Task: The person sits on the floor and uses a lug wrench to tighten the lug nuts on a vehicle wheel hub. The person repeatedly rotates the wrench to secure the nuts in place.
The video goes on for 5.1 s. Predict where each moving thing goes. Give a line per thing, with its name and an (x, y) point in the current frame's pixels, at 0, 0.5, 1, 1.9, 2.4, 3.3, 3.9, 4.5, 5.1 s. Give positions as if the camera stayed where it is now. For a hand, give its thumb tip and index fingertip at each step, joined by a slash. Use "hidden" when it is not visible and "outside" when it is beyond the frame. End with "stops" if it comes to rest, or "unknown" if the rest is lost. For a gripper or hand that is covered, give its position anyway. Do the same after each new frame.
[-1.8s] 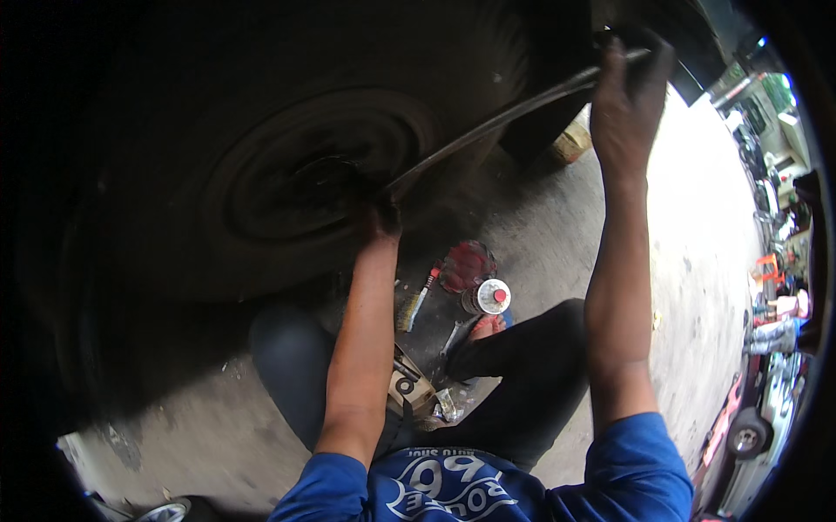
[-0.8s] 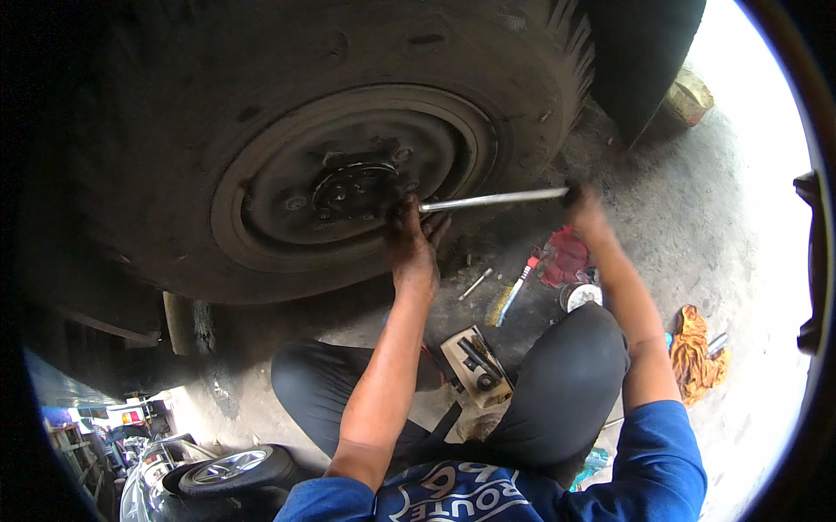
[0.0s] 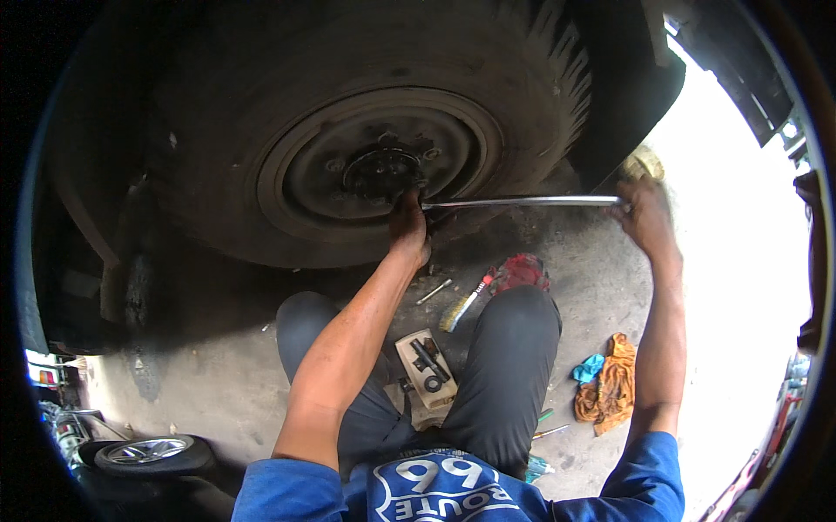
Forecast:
long chrome lug wrench: (525, 201) (509, 129) (520, 127) (516, 220) (527, 132) (474, 101) (527, 152) (493, 215) (535, 155)
left hand: (412, 185)/(424, 185) (418, 176)/(433, 176) (427, 178)/(435, 184) (423, 192)/(426, 192) (426, 179)/(436, 174) (426, 176)/(431, 173) (412, 174)/(417, 170) (422, 185)/(408, 181) (418, 173)/(430, 174)
right hand: (609, 213)/(613, 196) (587, 63)/(566, 45) (616, 51)/(586, 15) (585, 230)/(587, 222) (626, 71)/(618, 52) (432, 14)/(457, 20) (635, 130)/(639, 115) (555, 231)/(554, 227) (648, 118)/(653, 111)

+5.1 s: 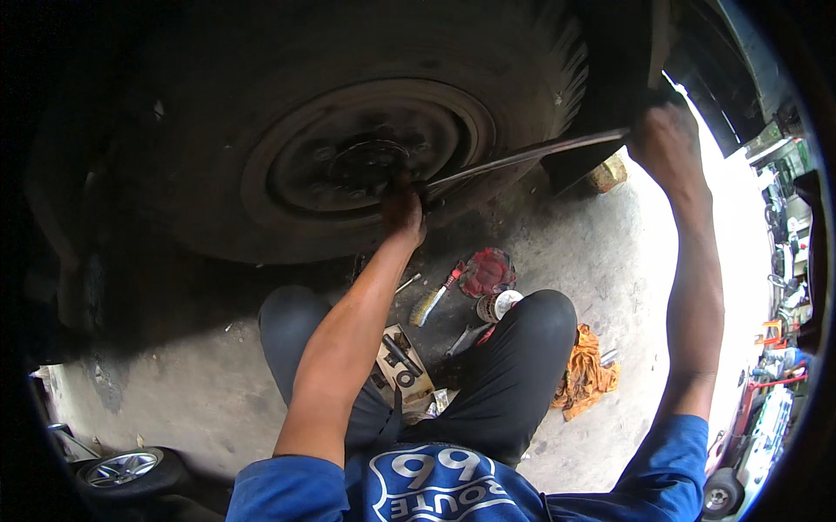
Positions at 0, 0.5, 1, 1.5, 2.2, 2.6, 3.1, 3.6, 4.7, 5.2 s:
long chrome lug wrench: (525, 157) (524, 164) (482, 194) (499, 215) (506, 129) (413, 123) (469, 69) (496, 142) (477, 197) (486, 233)
left hand: (400, 167)/(411, 168) (405, 166)/(404, 164) (401, 175)/(391, 168) (413, 188)/(405, 188) (418, 177)/(422, 175) (421, 171)/(419, 162) (408, 164)/(414, 170) (407, 167)/(407, 170) (416, 180)/(401, 175) (429, 201)/(428, 210)
right hand: (635, 134)/(641, 128) (622, 137)/(621, 123) (548, 189)/(557, 175) (565, 223)/(566, 217) (592, 60)/(586, 54) (433, 21)/(452, 23) outside (616, 102)/(619, 79) (531, 201)/(535, 188) (544, 239)/(543, 235)

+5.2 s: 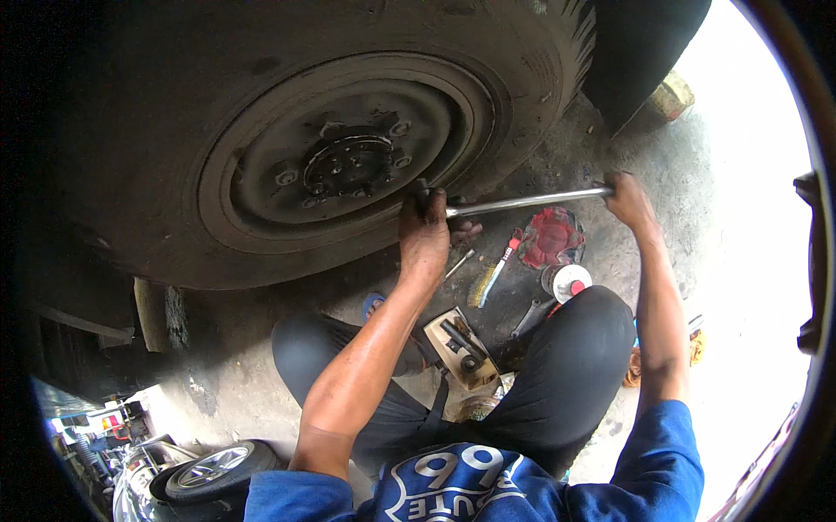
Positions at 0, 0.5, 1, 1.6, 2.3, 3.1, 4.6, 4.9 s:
long chrome lug wrench: (529, 201) (551, 130) (434, 65) (379, 35) (497, 196) (560, 167) (546, 134) (533, 153)
left hand: (437, 184)/(446, 191) (395, 159)/(404, 156) (404, 154)/(403, 154) (393, 151)/(401, 151) (407, 160)/(403, 158) (390, 156)/(404, 155) (398, 159)/(410, 154) (396, 160)/(406, 153)
right hand: (608, 193)/(606, 187) (700, 100)/(690, 66) unknown

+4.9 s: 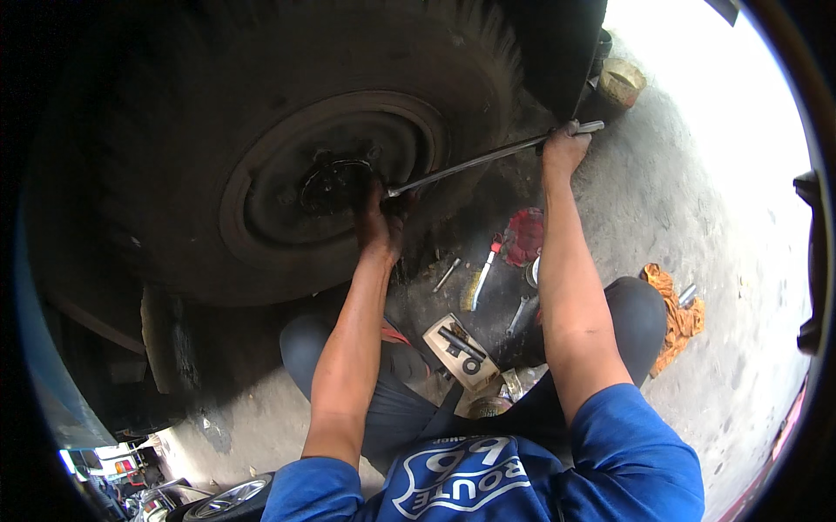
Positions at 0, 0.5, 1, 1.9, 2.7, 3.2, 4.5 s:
long chrome lug wrench: (490, 157) (475, 177) (507, 153) (273, 262) (272, 212) hidden (424, 123)
left hand: (375, 179)/(384, 173) (381, 178)/(384, 173) (393, 197)/(403, 198) (360, 187)/(374, 172) (364, 175)/(371, 177) (375, 178)/(376, 183) (356, 187)/(365, 182)
right hand: (576, 112)/(581, 118) (546, 154)/(544, 165) (601, 87)/(596, 93) (187, 348)/(157, 326) (124, 240)/(116, 222) (242, 62)/(259, 33) outside

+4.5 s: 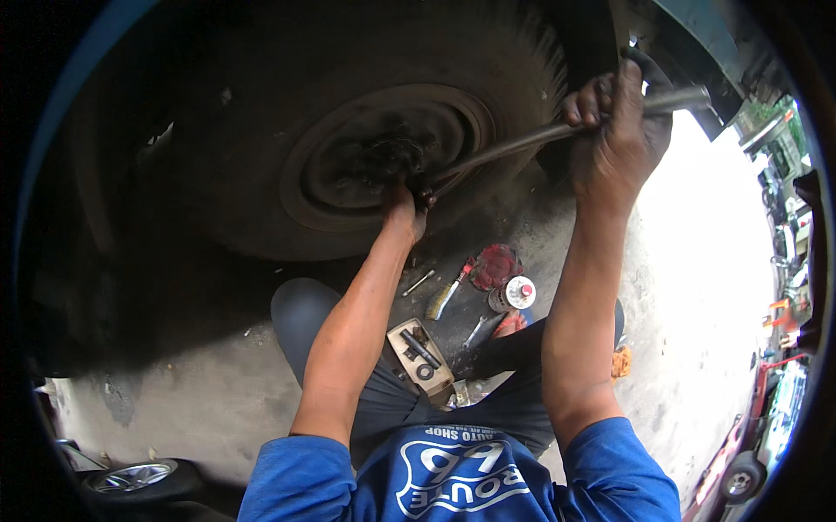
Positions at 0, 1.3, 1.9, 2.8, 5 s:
long chrome lug wrench: (536, 138) (536, 180) (518, 190) (312, 244) (336, 261)
left hand: (403, 169)/(411, 168) (407, 157)/(414, 154) (399, 151)/(401, 149) (224, 308)/(244, 293) (335, 320)/(339, 320)
right hand: (631, 69)/(618, 63) (677, 180)/(676, 173) (591, 209)/(602, 193) (286, 281)/(281, 290) (327, 283)/(332, 275)

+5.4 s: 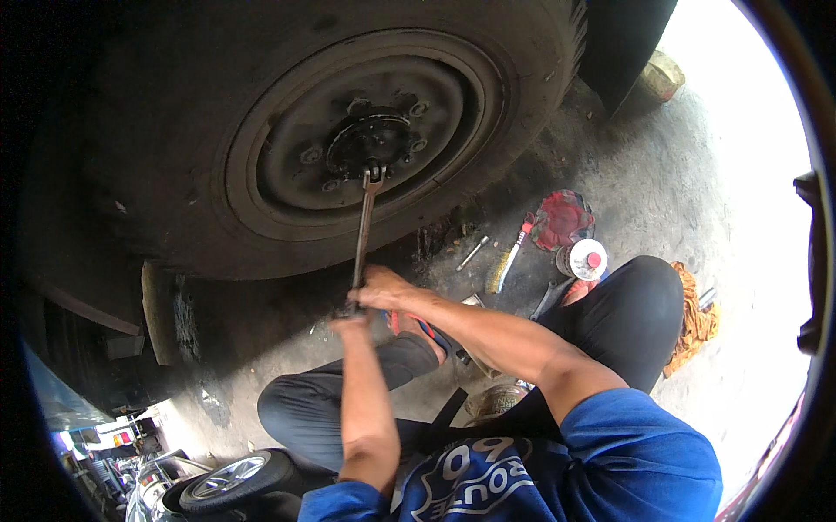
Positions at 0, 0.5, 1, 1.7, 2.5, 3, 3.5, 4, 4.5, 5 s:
long chrome lug wrench: (362, 244) (236, 246) (701, 107) (346, 254) (274, 252) (367, 218) (467, 189) (435, 227) (388, 246) (241, 255)
right hand: (350, 299)/(355, 283) (349, 277)/(357, 256) (760, 86)/(769, 90) (383, 294)/(382, 267) (265, 364)/(266, 351) unknown

